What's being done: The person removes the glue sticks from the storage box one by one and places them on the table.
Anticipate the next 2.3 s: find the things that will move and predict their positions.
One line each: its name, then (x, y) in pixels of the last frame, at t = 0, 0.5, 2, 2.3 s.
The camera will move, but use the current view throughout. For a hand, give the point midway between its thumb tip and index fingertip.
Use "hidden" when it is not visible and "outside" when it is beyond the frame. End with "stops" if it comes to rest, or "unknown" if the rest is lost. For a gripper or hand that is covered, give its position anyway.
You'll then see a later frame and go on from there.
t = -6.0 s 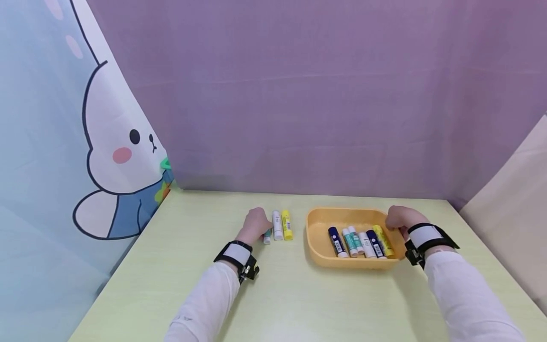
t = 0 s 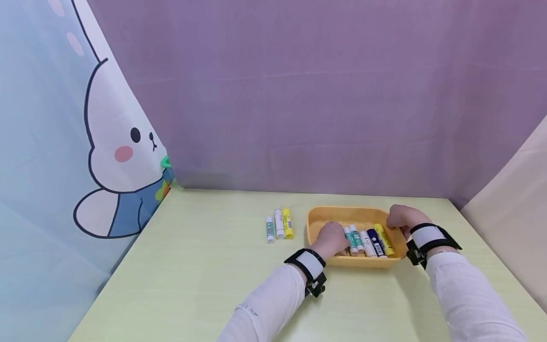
navy blue glue stick: hidden (342, 238) (285, 196) (264, 203)
left hand: (343, 242) (342, 238) (285, 200) (266, 203)

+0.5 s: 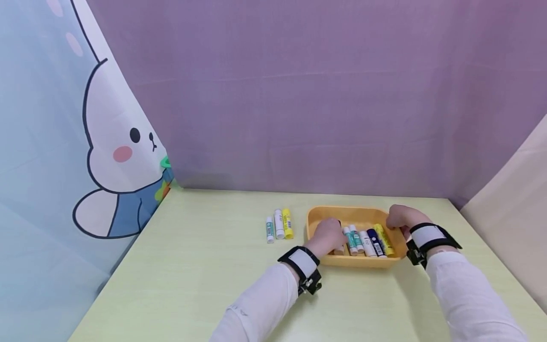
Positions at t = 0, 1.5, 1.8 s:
navy blue glue stick: (342, 237) (285, 196) (264, 203)
left hand: (342, 238) (285, 199) (265, 203)

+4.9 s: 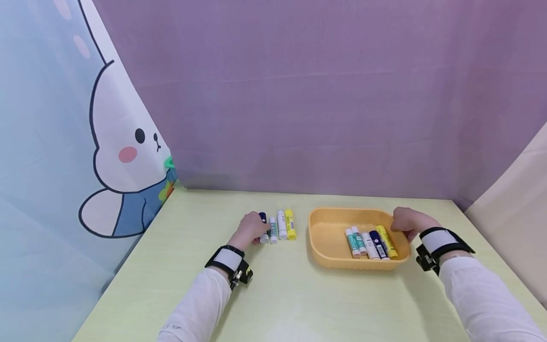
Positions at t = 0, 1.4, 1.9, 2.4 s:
left hand: (264, 228) (273, 176) (318, 171) (368, 198)

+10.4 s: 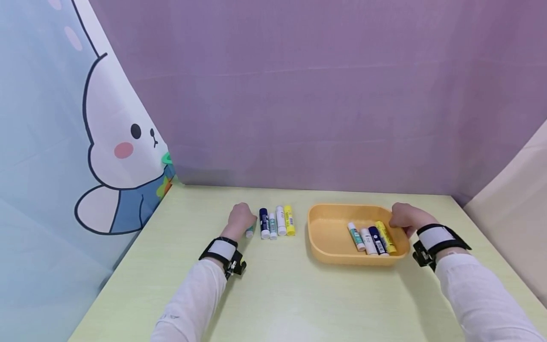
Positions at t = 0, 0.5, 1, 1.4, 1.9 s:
left hand: (250, 220) (250, 216) (256, 199) (271, 174) (310, 166)

